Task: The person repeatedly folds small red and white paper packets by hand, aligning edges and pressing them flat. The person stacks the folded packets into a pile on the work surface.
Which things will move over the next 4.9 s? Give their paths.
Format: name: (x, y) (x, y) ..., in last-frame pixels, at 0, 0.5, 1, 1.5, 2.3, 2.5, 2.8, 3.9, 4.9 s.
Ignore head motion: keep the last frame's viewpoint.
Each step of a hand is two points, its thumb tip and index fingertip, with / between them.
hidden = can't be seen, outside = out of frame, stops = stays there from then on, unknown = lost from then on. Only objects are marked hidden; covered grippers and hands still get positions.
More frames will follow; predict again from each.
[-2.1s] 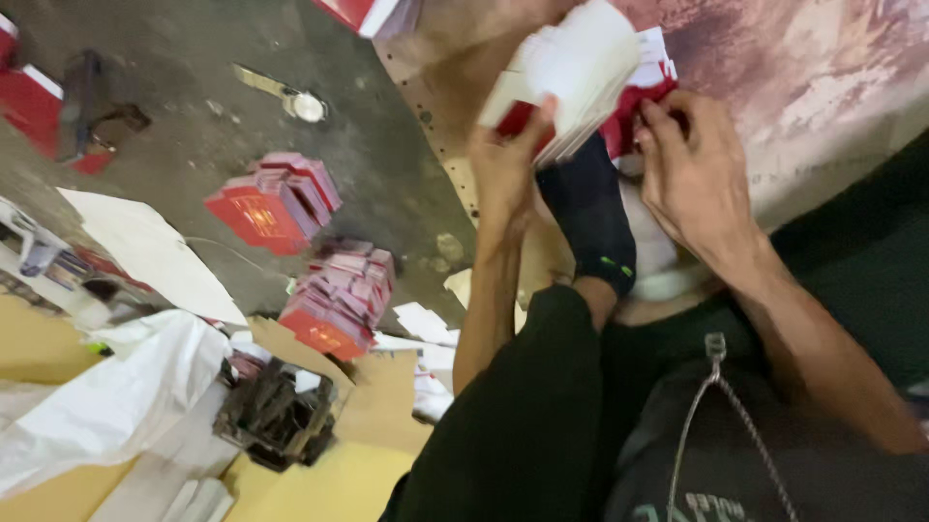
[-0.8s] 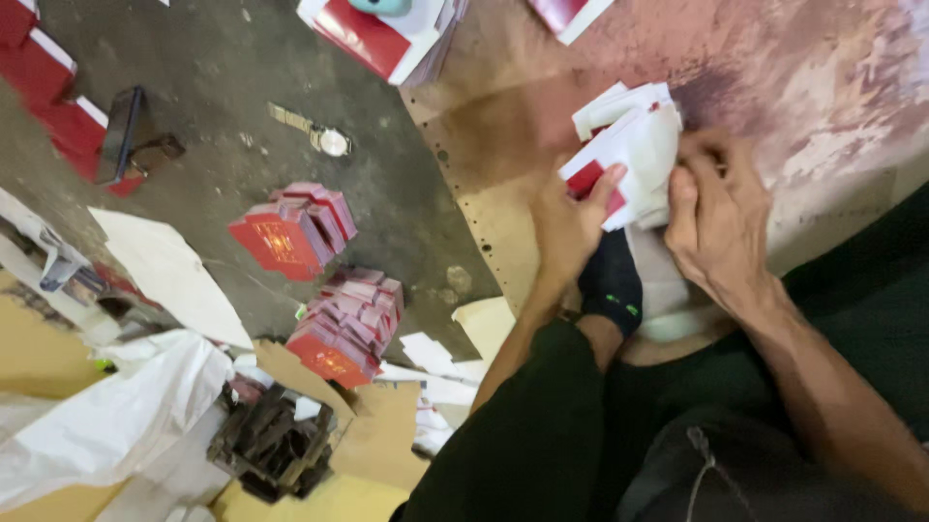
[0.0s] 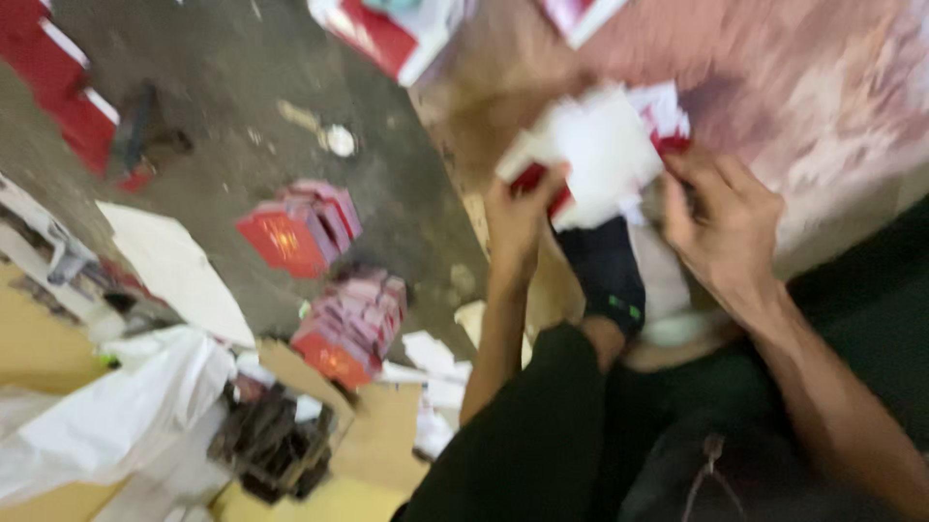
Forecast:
bunch of unfolded red and white paper blanks: (584, 157) (558, 153) (610, 150) (573, 124) (570, 120) (616, 155) (550, 139) (631, 133) (602, 148)
left hand: (567, 141)/(550, 141) (534, 155)/(522, 151) (590, 158)/(572, 150) (578, 152)/(565, 156) (569, 153)/(564, 146) (597, 147)/(575, 149) (537, 158)/(519, 163) (599, 148)/(594, 135) (577, 141)/(593, 120)
right hand: (654, 168)/(674, 141) (656, 173)/(662, 141) (645, 185)/(654, 154) (646, 186)/(656, 149) (635, 192)/(652, 157) (629, 189)/(640, 150) (649, 209)/(642, 164) (654, 194)/(654, 157) (635, 182)/(649, 146)

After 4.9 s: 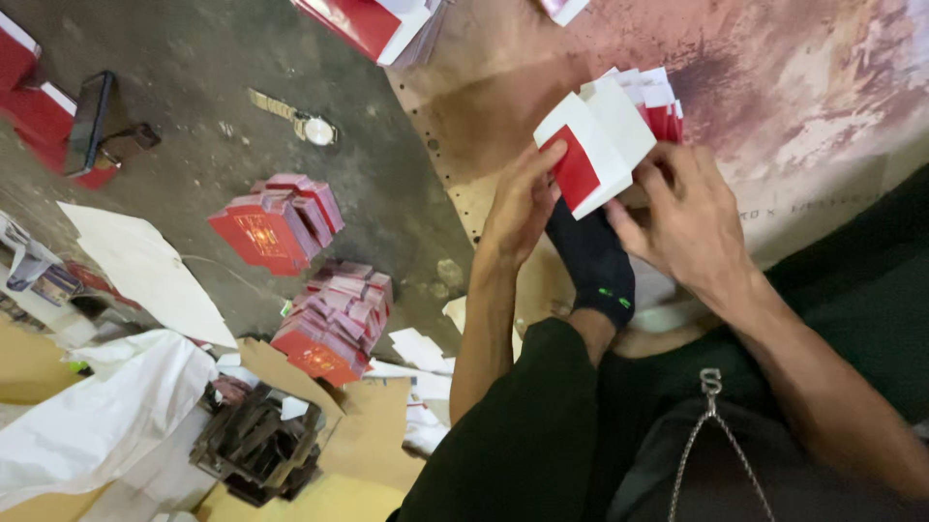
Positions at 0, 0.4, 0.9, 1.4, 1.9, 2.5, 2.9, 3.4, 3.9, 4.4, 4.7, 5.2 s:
bunch of unfolded red and white paper blanks: (563, 9) (563, 9) (563, 9) (577, 87) (589, 158) (608, 164) (616, 174) (592, 161) (614, 152) (603, 154) (571, 142) (566, 145)
left hand: (570, 138)/(585, 116) (597, 142)/(573, 113) (636, 161)/(619, 116) (569, 137)/(532, 103) (583, 170)/(577, 139) (584, 192)/(583, 165) (577, 204)/(568, 169) (559, 170)/(555, 151) (565, 177)/(562, 151) (572, 177)/(566, 155) (563, 181)/(551, 163) (559, 179)/(534, 152)
right hand: (630, 180)/(644, 143) (648, 171)/(651, 146) (646, 114)/(651, 47) unknown

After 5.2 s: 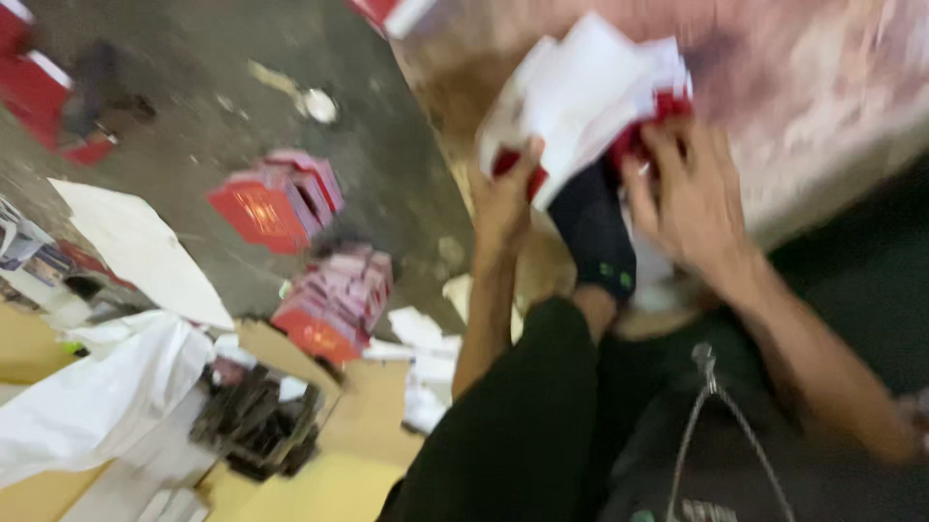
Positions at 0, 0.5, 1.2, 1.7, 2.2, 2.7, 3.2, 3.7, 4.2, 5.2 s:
bunch of unfolded red and white paper blanks: (569, 109) (575, 108) (565, 85) (569, 104) (567, 97) (554, 92) (561, 111) (554, 89) (560, 103) (596, 119)
left hand: (560, 146)/(536, 118) (562, 154)/(549, 133) (558, 123)/(542, 111) (560, 145)/(545, 129) (585, 140)/(560, 113) (597, 175)/(570, 143) (569, 144)/(550, 123) (563, 118)/(542, 97) (574, 144)/(558, 122) (569, 120)/(553, 104)
right hand: (648, 160)/(664, 123) (642, 158)/(661, 126) (629, 130)/(647, 82) (629, 163)/(650, 118) (636, 155)/(656, 114) (620, 165)/(641, 117) (624, 179)/(643, 129) (626, 167)/(646, 113) (626, 167)/(640, 129) (635, 143)/(643, 108)

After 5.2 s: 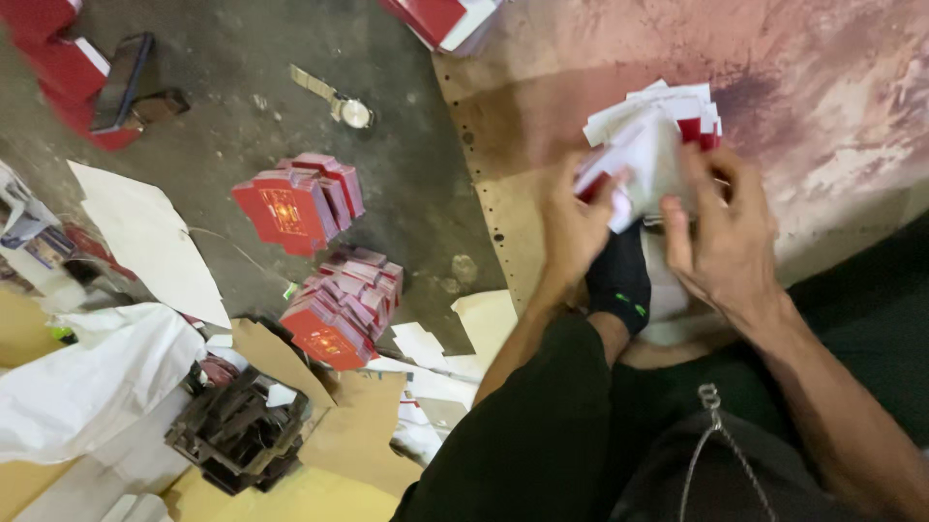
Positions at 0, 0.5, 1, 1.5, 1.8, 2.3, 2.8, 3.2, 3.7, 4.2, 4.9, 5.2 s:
bunch of unfolded red and white paper blanks: (627, 171) (634, 176) (632, 170) (626, 176) (629, 167) (626, 162) (615, 158) (630, 160) (629, 174) (655, 139) hidden hidden
left hand: (603, 170)/(588, 153) (616, 153)/(593, 132) (620, 150)/(600, 138) (619, 173)/(591, 152) (619, 154)/(590, 137) (618, 157)/(598, 133) (602, 179)/(586, 176) (614, 134)/(596, 127) (618, 176)/(598, 163) (650, 162)/(616, 117) (643, 165)/(642, 119) (653, 202)/(652, 140)
right hand: (666, 197)/(677, 166) (665, 187)/(679, 142) (671, 192)/(684, 152) (668, 199)/(683, 157) (670, 199)/(683, 149) (664, 192)/(680, 148) (661, 203)/(675, 175) (666, 198)/(678, 170) (671, 202)/(681, 166) (676, 211)/(678, 193) (684, 174)/(667, 126) (640, 110)/(644, 110)

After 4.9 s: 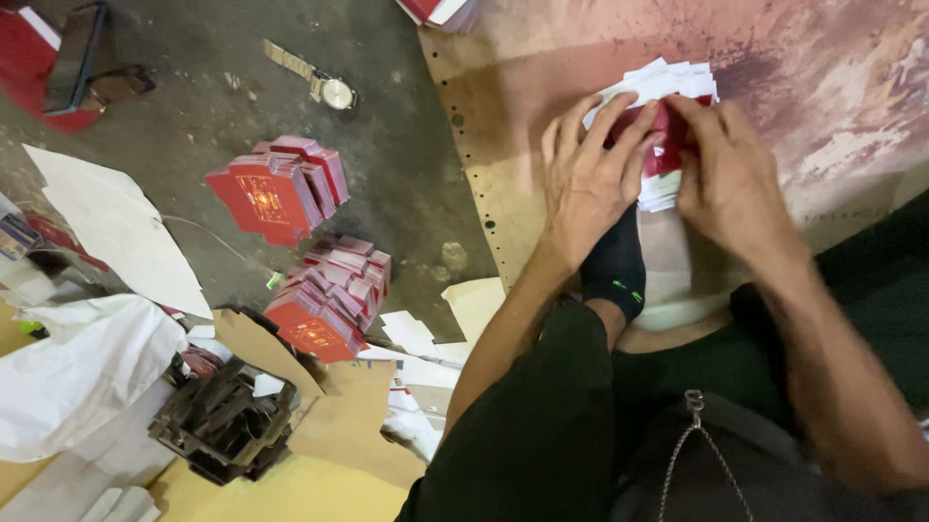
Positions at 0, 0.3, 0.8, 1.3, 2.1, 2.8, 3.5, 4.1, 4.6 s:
pile of folded red and white packets: (653, 128) (653, 128) (653, 128) (636, 150) (683, 164) (722, 131) (731, 126) (673, 180) (657, 133)
left hand: (647, 149)/(647, 99) (656, 186)/(657, 120) (658, 191)/(603, 99) (615, 169)/(595, 95) (658, 169)/(661, 142) (719, 193)/(663, 80) (678, 171)/(701, 66) (672, 179)/(663, 126) (639, 177)/(629, 102)
right hand: (690, 158)/(674, 106) (647, 93)/(652, 92) (720, 150)/(761, 104) (668, 183)/(699, 112) (704, 160)/(713, 118) (876, 187)/(772, 67) (656, 278)/(690, 148) (732, 96)/(719, 75) (590, 246)/(637, 138)

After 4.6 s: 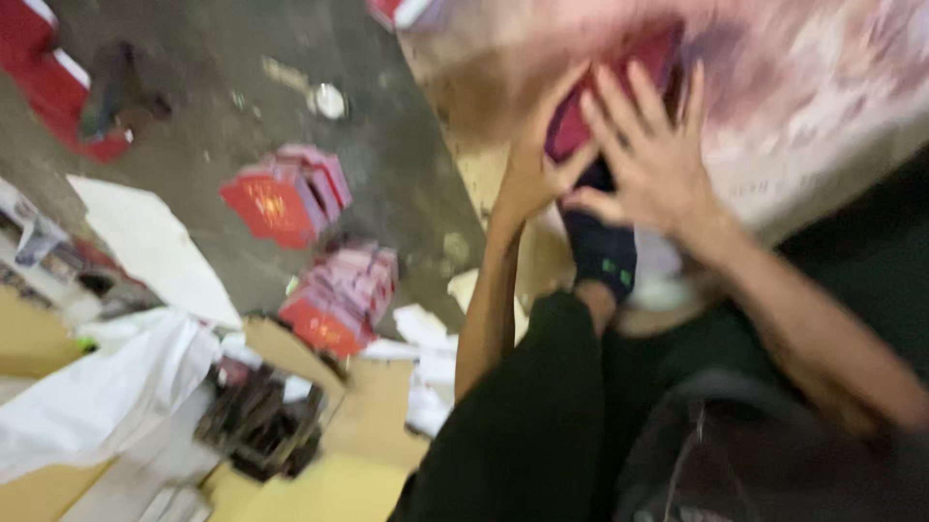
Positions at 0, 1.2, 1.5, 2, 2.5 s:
pile of folded red and white packets: (613, 94) (629, 123) (628, 156) (628, 143) (625, 138)
left hand: (613, 149)/(594, 77) (617, 156)/(593, 118) (601, 132)/(604, 116) (599, 128)/(601, 117) (617, 147)/(606, 117)
right hand: (570, 218)/(605, 110) (651, 153)/(725, 60) (629, 194)/(630, 125) (639, 165)/(690, 94) (644, 155)/(645, 100)

